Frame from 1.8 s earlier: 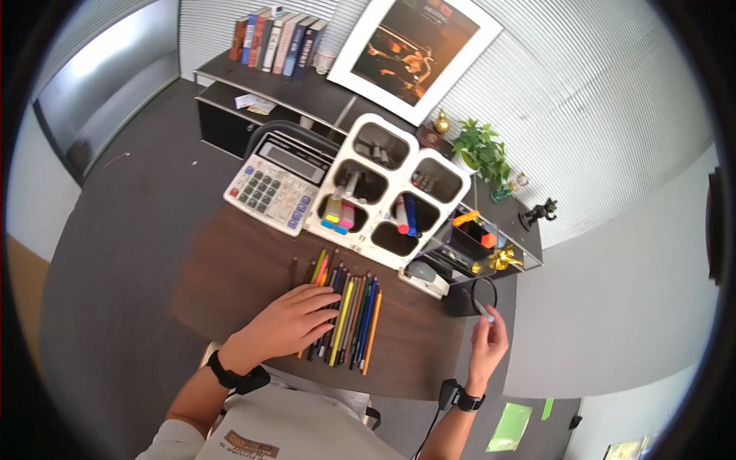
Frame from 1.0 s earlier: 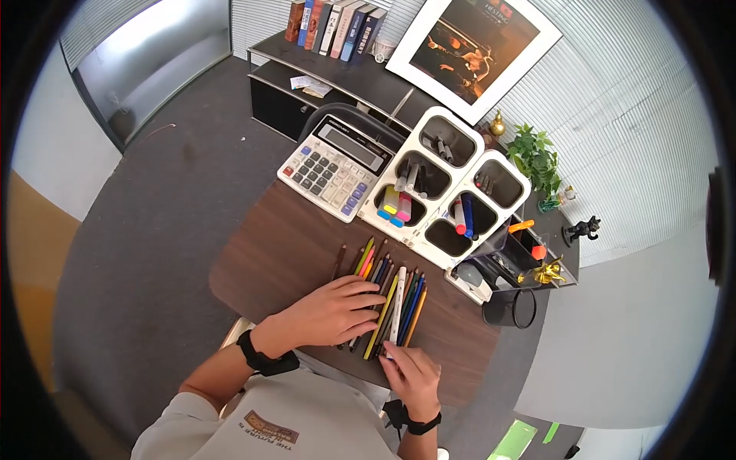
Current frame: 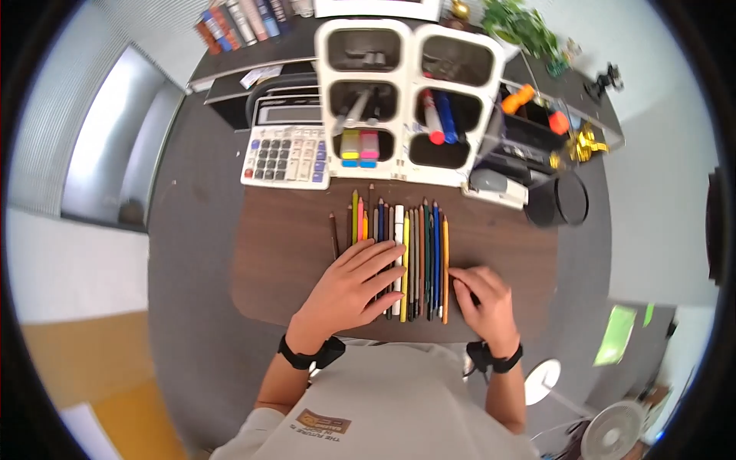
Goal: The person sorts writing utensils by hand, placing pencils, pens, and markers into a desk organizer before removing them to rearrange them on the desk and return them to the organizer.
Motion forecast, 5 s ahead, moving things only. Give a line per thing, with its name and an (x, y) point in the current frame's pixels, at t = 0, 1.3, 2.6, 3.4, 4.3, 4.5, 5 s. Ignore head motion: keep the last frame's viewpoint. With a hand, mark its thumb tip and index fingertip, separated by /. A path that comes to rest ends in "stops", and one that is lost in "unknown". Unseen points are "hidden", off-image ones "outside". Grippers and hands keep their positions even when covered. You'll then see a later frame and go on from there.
bunch of colored pencils: (393, 258) (402, 260) (400, 254) (405, 257) stops
left hand: (397, 297)/(402, 271) (388, 293)/(387, 256) (405, 314)/(409, 269) (391, 301)/(375, 275) (390, 310)/(373, 281) (393, 314)/(377, 285) (395, 317)/(379, 287)
right hand: (458, 282)/(455, 271) (442, 332)/(454, 295) (435, 327)/(439, 295) (440, 320)/(452, 297) (432, 317)/(440, 294) (465, 280)/(466, 262) (462, 149)/(453, 123)

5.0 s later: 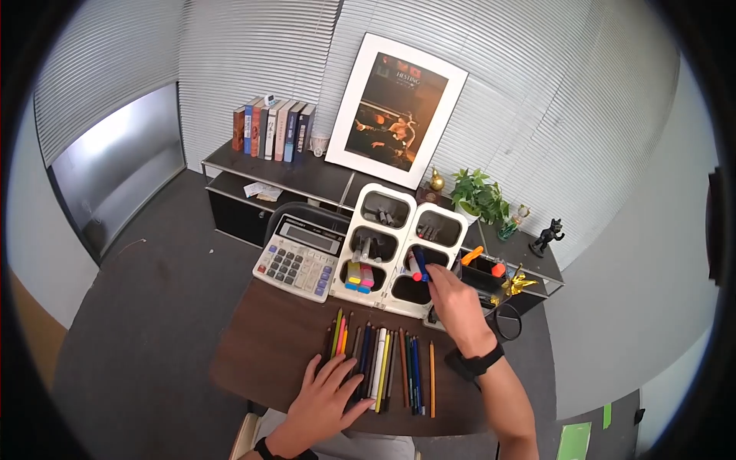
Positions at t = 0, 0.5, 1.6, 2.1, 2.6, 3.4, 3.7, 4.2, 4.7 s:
blue marker: (421, 264) (421, 264) (442, 291) (426, 367) stops
red and white marker: (414, 268) (414, 268) (414, 268) (414, 268) (414, 268) (355, 354) (349, 354) (348, 362) (348, 362)
left hand: (370, 404)/(358, 380) (372, 405)/(362, 378) (371, 402)/(361, 377) (372, 403)/(361, 377) (371, 402)/(361, 379) (341, 377)/(341, 356) (347, 380)/(349, 363) stops
right hand: (433, 285)/(430, 268) (428, 400)/(418, 386) (449, 318)/(455, 301) (435, 408)/(431, 396) (432, 313)/(434, 287) (377, 396)/(359, 384) (408, 403)/(401, 394) (538, 453)/(560, 457) (477, 401)/(474, 400)

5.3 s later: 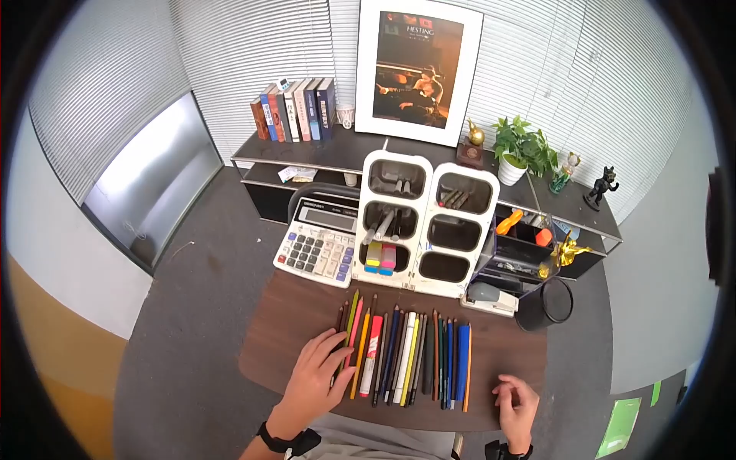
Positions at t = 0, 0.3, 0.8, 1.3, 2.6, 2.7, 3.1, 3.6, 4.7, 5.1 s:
left hand: (351, 369)/(350, 350) (348, 363)/(344, 350) (341, 358)/(340, 349) (334, 354)/(336, 346) (312, 356)/(292, 379) (313, 358)/(293, 380) (267, 358)/(246, 381) (194, 354)/(178, 377) (373, 282)/(381, 255) (372, 283)/(383, 266)
right hand: (506, 386)/(501, 378) (507, 383)/(501, 377) (506, 383)/(501, 375) (502, 387)/(498, 382) (490, 387)/(501, 402) (492, 388)/(506, 405) (523, 383)/(533, 404) (534, 390)/(539, 412) (526, 359)/(520, 379) (527, 358)/(521, 378)

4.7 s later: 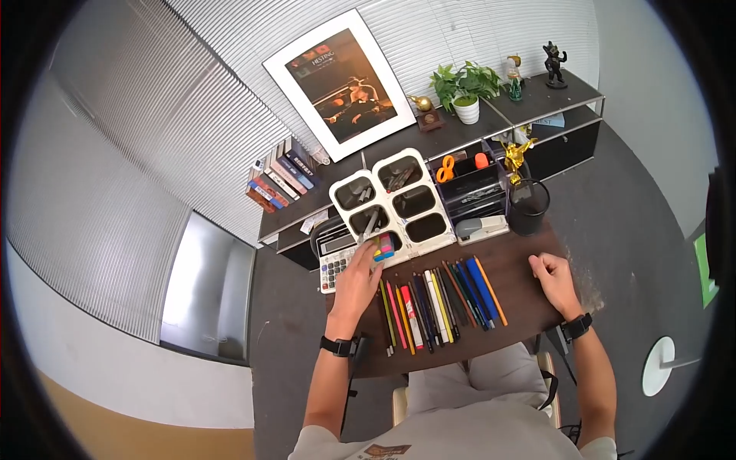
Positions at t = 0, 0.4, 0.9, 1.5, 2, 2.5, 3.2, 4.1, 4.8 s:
yellow highlighter: (375, 247) (375, 250) (394, 312) stops
pink highlighter: (386, 244) (386, 244) (386, 244) (386, 244) (387, 244) (389, 248) (419, 306) stops
blue highlighter: (379, 258) (379, 258) (379, 258) (379, 258) (379, 258) (379, 258) (379, 258) (376, 249) (441, 302)
left hand: (380, 266)/(374, 246) (374, 267)/(373, 252) (397, 340)/(396, 330) (406, 345)/(407, 336) (387, 268)/(384, 246) (389, 269)/(390, 256) (433, 341)/(439, 326) (372, 262)/(371, 249) (435, 337)/(450, 320)

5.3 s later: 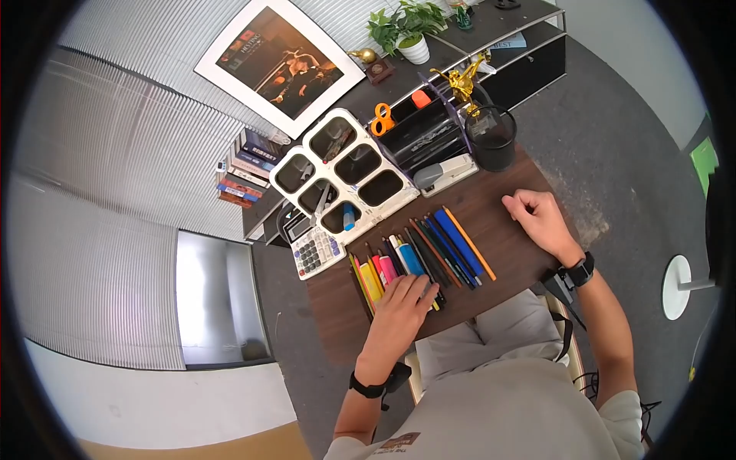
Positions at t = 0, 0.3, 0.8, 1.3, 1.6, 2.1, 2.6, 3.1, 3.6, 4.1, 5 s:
blue highlighter: (348, 217) (348, 217) (348, 211) (407, 244) (436, 242) (446, 248) stops
left hand: (424, 306)/(432, 287) (432, 303)/(433, 287) (356, 231)/(351, 217) (390, 288)/(397, 264) (434, 289)/(450, 261) (458, 302)/(462, 276) (374, 311)/(357, 290) (372, 311)/(359, 292) (363, 313)/(349, 296) (354, 319)/(345, 304) (356, 316)/(358, 306)
right hand: (504, 198)/(523, 216) (504, 200)/(523, 216) (504, 199)/(521, 216) (504, 199)/(520, 216) (505, 198)/(522, 215) (504, 200)/(521, 216) (506, 199)/(523, 217) (507, 196)/(525, 217) (506, 194)/(522, 215) (371, 206)/(378, 202) (297, 206)/(301, 217)

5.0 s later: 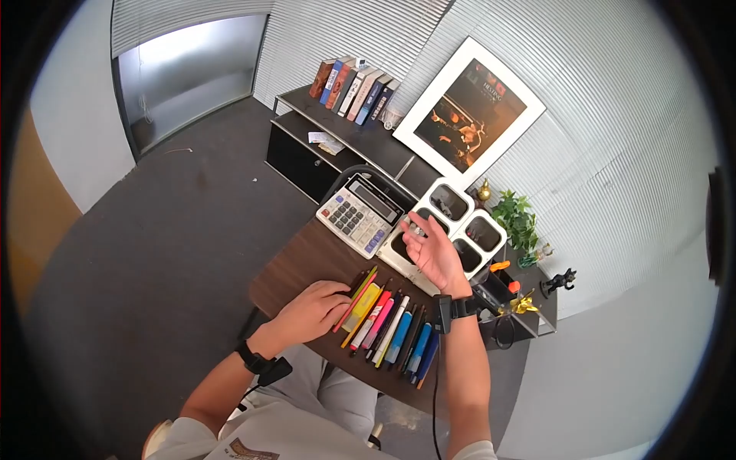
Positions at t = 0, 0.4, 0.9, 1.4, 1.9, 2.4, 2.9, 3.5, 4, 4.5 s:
gray pen: (416, 229) (425, 275) (390, 340) (374, 355) (374, 355) (382, 348) (362, 329) stops
right hand: (431, 217)/(408, 214) (442, 290)/(420, 289) (401, 350)/(386, 342) (420, 360)/(417, 345) (401, 371)/(414, 353) (366, 379)/(376, 368) (357, 355)/(369, 338) (440, 317)/(448, 302) (473, 242)/(473, 239) (503, 261)/(507, 253)

